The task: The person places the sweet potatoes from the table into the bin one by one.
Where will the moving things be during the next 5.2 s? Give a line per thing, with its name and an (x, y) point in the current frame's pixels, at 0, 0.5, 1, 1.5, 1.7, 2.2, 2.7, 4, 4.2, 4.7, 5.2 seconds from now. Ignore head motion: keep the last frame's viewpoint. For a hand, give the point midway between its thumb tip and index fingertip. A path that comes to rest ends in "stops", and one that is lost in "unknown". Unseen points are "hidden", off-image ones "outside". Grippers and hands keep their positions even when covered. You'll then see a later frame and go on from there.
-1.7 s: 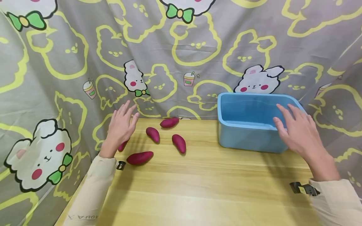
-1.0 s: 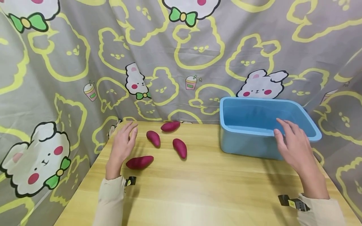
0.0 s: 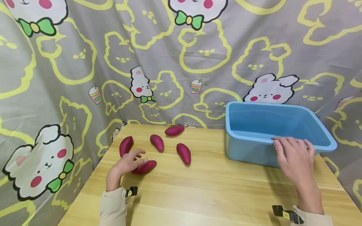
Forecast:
purple sweet potato: (144, 167) (145, 167) (144, 167) (146, 166) (146, 165) (148, 162) (149, 161) (144, 145) (143, 143) (143, 139) (142, 136)
left hand: (146, 159) (145, 169) (145, 170) (146, 171) (147, 169) (148, 167) (150, 165) (146, 146) (145, 144) (145, 140) (144, 137)

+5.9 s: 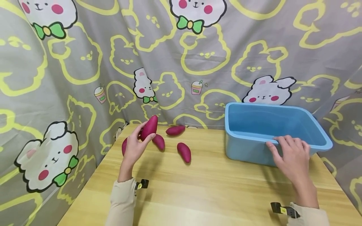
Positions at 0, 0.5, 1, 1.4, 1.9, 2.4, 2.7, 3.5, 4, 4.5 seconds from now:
purple sweet potato: (149, 128) (155, 125) (161, 123) (166, 122) (173, 121) (182, 120) (185, 120) (196, 118) (205, 118) (212, 117)
left hand: (151, 128) (157, 125) (163, 123) (169, 122) (176, 121) (185, 120) (186, 118) (197, 117) (205, 118) (212, 118)

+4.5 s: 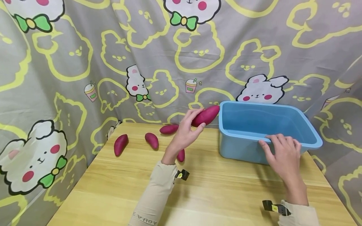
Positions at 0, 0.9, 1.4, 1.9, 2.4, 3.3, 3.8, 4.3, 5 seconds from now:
purple sweet potato: (206, 116) (222, 119) (229, 121) (234, 124) (237, 127) (234, 134) stops
left hand: (205, 117) (222, 119) (228, 120) (235, 122) (237, 125) (223, 130) (194, 128) (182, 129) (174, 132)

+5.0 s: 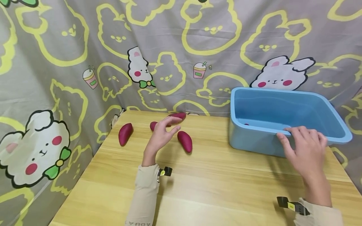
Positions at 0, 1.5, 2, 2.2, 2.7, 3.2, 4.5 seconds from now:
purple sweet potato: (185, 141) (185, 141) (185, 141) (185, 141) (186, 145) (187, 145) (183, 130)
left hand: (181, 124) (185, 141) (184, 143) (185, 143) (187, 145) (188, 146) (187, 129)

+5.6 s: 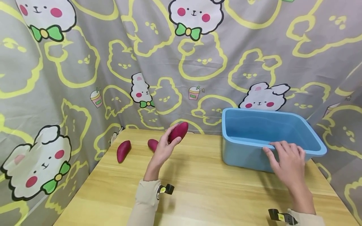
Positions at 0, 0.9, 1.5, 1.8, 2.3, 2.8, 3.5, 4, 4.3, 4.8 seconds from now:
purple sweet potato: (178, 132) (181, 129) (187, 125) (191, 121) (197, 121) (200, 121) (205, 122) (211, 124) (216, 124) (219, 127)
left hand: (180, 131) (182, 128) (188, 123) (191, 120) (197, 120) (199, 119) (203, 122) (208, 125) (212, 126) (216, 128)

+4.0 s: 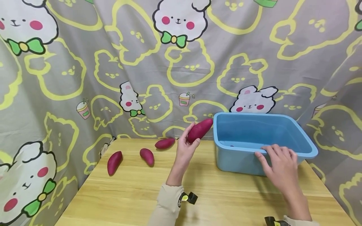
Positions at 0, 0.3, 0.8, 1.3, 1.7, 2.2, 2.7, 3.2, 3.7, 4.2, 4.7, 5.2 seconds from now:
purple sweet potato: (200, 130) (205, 130) (209, 133) (216, 135) (225, 135) (226, 139) hidden hidden hidden hidden hidden hidden
left hand: (198, 131) (202, 132) (206, 134) (212, 136) (220, 136) (224, 138) (213, 141) (191, 146) (174, 142) (160, 143) (154, 141) (147, 143)

